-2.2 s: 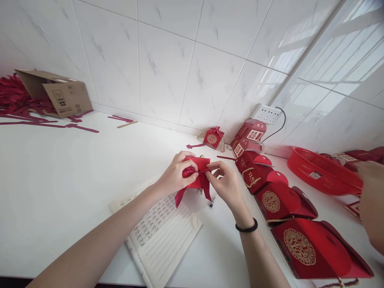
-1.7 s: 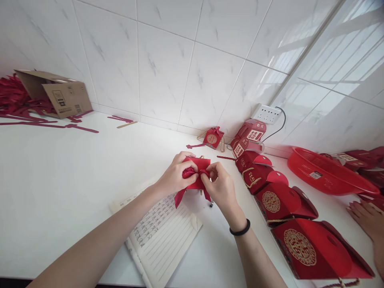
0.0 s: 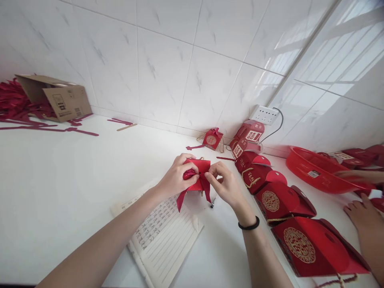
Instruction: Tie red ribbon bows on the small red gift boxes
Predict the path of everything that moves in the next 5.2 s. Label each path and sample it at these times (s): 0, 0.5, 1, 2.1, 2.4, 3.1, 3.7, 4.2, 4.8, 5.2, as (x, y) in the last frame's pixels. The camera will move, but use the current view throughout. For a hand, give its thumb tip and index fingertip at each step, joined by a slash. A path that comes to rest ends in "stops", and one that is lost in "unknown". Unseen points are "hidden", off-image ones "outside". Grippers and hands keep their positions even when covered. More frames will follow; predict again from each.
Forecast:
left hand: (195, 176)/(195, 177) (193, 172)/(192, 173) (195, 177)/(195, 177) (186, 179)/(197, 176) (185, 182)/(198, 176) (186, 175)/(190, 175) (190, 170)/(186, 178) (196, 178)/(189, 181) (191, 169)/(189, 166) (187, 169)/(189, 163)
right hand: (205, 173)/(209, 180) (201, 170)/(205, 176) (205, 169)/(210, 179) (208, 168)/(210, 169) (191, 197)/(198, 159) stops

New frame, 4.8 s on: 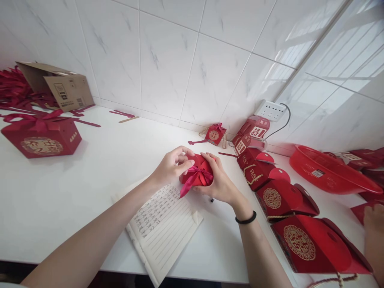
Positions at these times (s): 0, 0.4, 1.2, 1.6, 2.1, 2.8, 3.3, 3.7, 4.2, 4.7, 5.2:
small red gift box with bow and gold cord handles: (197, 171) (197, 170) (199, 170) (199, 171) (199, 170) (198, 169) (198, 169) (198, 169) (200, 169) (199, 176) (199, 180)
left hand: (195, 162)/(192, 159) (190, 162)/(193, 156) (197, 170)/(198, 171) (197, 171)/(199, 172) (197, 170)/(198, 171) (193, 161)/(188, 164) (190, 160)/(187, 162) (188, 163)/(189, 163) (191, 163)/(189, 162) (189, 173)/(199, 169) (193, 172)/(192, 173)
right hand: (194, 188)/(200, 153) (194, 188)/(201, 153) (206, 188)/(214, 192) (211, 191)/(225, 194) (215, 191)/(226, 195) (211, 167)/(218, 178) (212, 167)/(215, 179) (219, 163)/(220, 177) (212, 168)/(214, 176) (217, 165)/(220, 174) (213, 170)/(217, 177)

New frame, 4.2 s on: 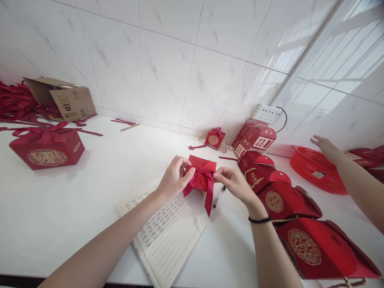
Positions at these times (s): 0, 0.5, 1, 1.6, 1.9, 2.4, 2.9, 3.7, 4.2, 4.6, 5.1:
small red gift box with bow and gold cord handles: (201, 174) (201, 182) (200, 185) (200, 186) (200, 189) (201, 189) (201, 188) (201, 189) (195, 184) (197, 184) (198, 182)
left hand: (192, 169)/(191, 168) (191, 179)/(201, 175) (195, 178)/(194, 179) (198, 169)/(195, 172) (198, 173)/(196, 175) (197, 171)/(193, 173) (199, 173)/(187, 179) (194, 171)/(186, 177) (189, 168)/(193, 162) (201, 180)/(200, 181) (199, 178)/(198, 181)
right hand: (213, 174)/(216, 181) (218, 170)/(222, 179) (214, 175)/(218, 182) (212, 167)/(210, 174) (212, 167)/(211, 176) (211, 169)/(209, 175) (213, 170)/(216, 178) (208, 175)/(211, 169) (195, 184)/(192, 187) (190, 192)/(189, 198) (188, 196)/(185, 205)

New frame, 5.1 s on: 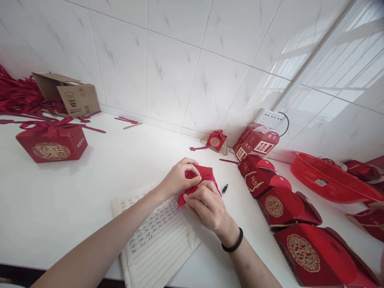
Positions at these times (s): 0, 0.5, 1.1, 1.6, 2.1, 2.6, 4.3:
small red gift box with bow and gold cord handles: (199, 182) (197, 188) (195, 190) (195, 189) (194, 188) (195, 187) hidden
left hand: (200, 179)/(199, 181) (201, 177)/(199, 180) (200, 177)/(198, 181) (194, 167)/(188, 169) (191, 166)/(184, 175) (189, 166)/(182, 175) unknown
right hand: (189, 196)/(185, 204) (215, 171)/(216, 186) (214, 197)/(226, 204) (210, 171)/(216, 185) (209, 175)/(217, 183) (212, 175)/(219, 184) unknown

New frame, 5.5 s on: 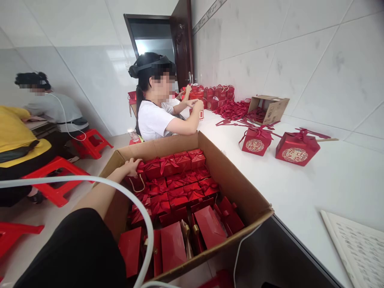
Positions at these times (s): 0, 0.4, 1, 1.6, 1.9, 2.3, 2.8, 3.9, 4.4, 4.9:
small red gift box with bow and gold emblem: (297, 149) (297, 149) (297, 149) (297, 149) (297, 149) (297, 149) (297, 149) (297, 149) (322, 144) outside
lined notebook with handwriting: (357, 248) (357, 248) (357, 248) outside outside outside stops

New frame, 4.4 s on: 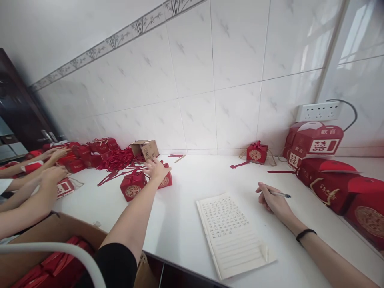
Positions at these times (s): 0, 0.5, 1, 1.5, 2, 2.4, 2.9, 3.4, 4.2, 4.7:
small red gift box with bow and gold emblem: (164, 176) (216, 166) (236, 177) (246, 187) (237, 182) (234, 182) (236, 183) (234, 182) (239, 187) (240, 186)
clear pen with black ends: (276, 193) (269, 199) (249, 203) stops
left hand: (170, 167)/(156, 158) (215, 177)/(208, 156) (234, 190)/(229, 165) (244, 193)/(243, 175) (233, 180)/(233, 182) (231, 178)/(231, 181) (233, 179)/(233, 181) (233, 179)/(233, 182) (228, 178)/(233, 174) (230, 185)/(230, 185)
right hand: (257, 182)/(257, 193) (262, 190)/(255, 185) (264, 191)/(253, 182) (258, 179)/(257, 183) (252, 184)/(256, 192) (247, 190)/(253, 197) (247, 195)/(258, 202) (250, 194)/(260, 200) (254, 181)/(256, 188) (255, 180)/(258, 188)

